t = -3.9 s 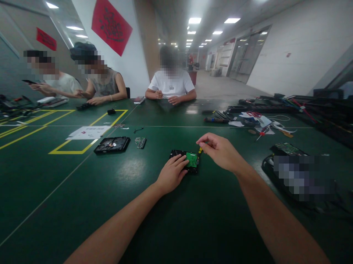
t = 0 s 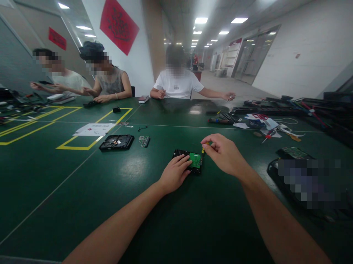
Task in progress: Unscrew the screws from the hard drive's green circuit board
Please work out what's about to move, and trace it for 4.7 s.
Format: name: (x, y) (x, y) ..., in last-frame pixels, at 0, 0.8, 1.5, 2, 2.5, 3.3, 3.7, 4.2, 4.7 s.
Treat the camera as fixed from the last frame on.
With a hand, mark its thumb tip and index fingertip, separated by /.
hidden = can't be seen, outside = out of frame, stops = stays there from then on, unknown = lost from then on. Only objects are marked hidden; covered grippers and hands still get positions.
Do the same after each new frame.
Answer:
right hand: (204, 145)/(202, 145) (202, 146)/(208, 149) (203, 145)/(201, 143) (206, 147)/(200, 143) (205, 145)/(201, 143) (202, 148)/(199, 148) (205, 146)/(201, 142) (205, 147)/(201, 144) (204, 147)/(199, 144)

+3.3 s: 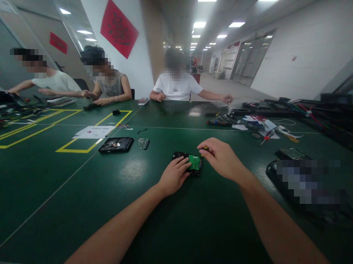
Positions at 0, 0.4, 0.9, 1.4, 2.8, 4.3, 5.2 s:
right hand: (200, 150)/(198, 150) (203, 148)/(199, 144) (203, 149)/(199, 147) (202, 149)/(198, 147) (199, 148)/(205, 149) stops

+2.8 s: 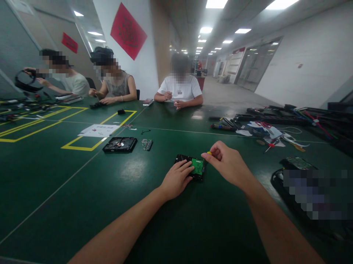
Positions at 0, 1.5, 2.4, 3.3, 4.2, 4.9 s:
right hand: (204, 153)/(210, 154) (206, 156)/(211, 155) (205, 155)/(210, 156) (208, 155)/(208, 153) (206, 154)/(207, 155) (206, 156)/(200, 157)

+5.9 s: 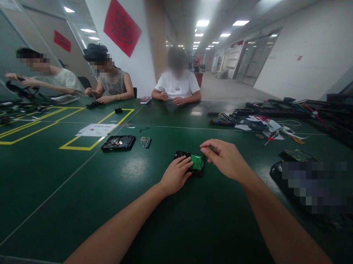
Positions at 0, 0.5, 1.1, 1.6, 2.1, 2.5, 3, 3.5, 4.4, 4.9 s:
right hand: (203, 149)/(201, 148) (205, 148)/(203, 146) (208, 147)/(203, 147) (204, 149)/(200, 150) (199, 152)/(207, 155) (198, 154)/(205, 155) (205, 150)/(201, 147) stops

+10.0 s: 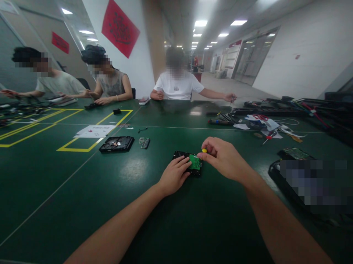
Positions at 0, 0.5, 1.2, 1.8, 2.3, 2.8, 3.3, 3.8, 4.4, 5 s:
yellow and black screwdriver: (202, 156) (203, 155) (203, 154) (201, 152) (200, 153) (202, 154) (202, 153) (203, 152) (203, 154) (205, 144)
left hand: (189, 173)/(193, 163) (189, 173)/(193, 163) (189, 173)/(193, 163) (189, 173)/(193, 163) (189, 173)/(193, 163) (189, 172)/(193, 162) (188, 170)/(192, 161) (187, 168)/(189, 160) (184, 164)/(186, 164) (189, 173)/(193, 157)
right hand: (201, 154)/(203, 151) (204, 150)/(198, 148) (203, 150)/(198, 146) (203, 150)/(199, 146) (204, 149)/(198, 146) (205, 150)/(198, 148) (205, 146)/(199, 147) (203, 148)/(201, 146) (204, 148)/(199, 147) (202, 145)/(202, 139)

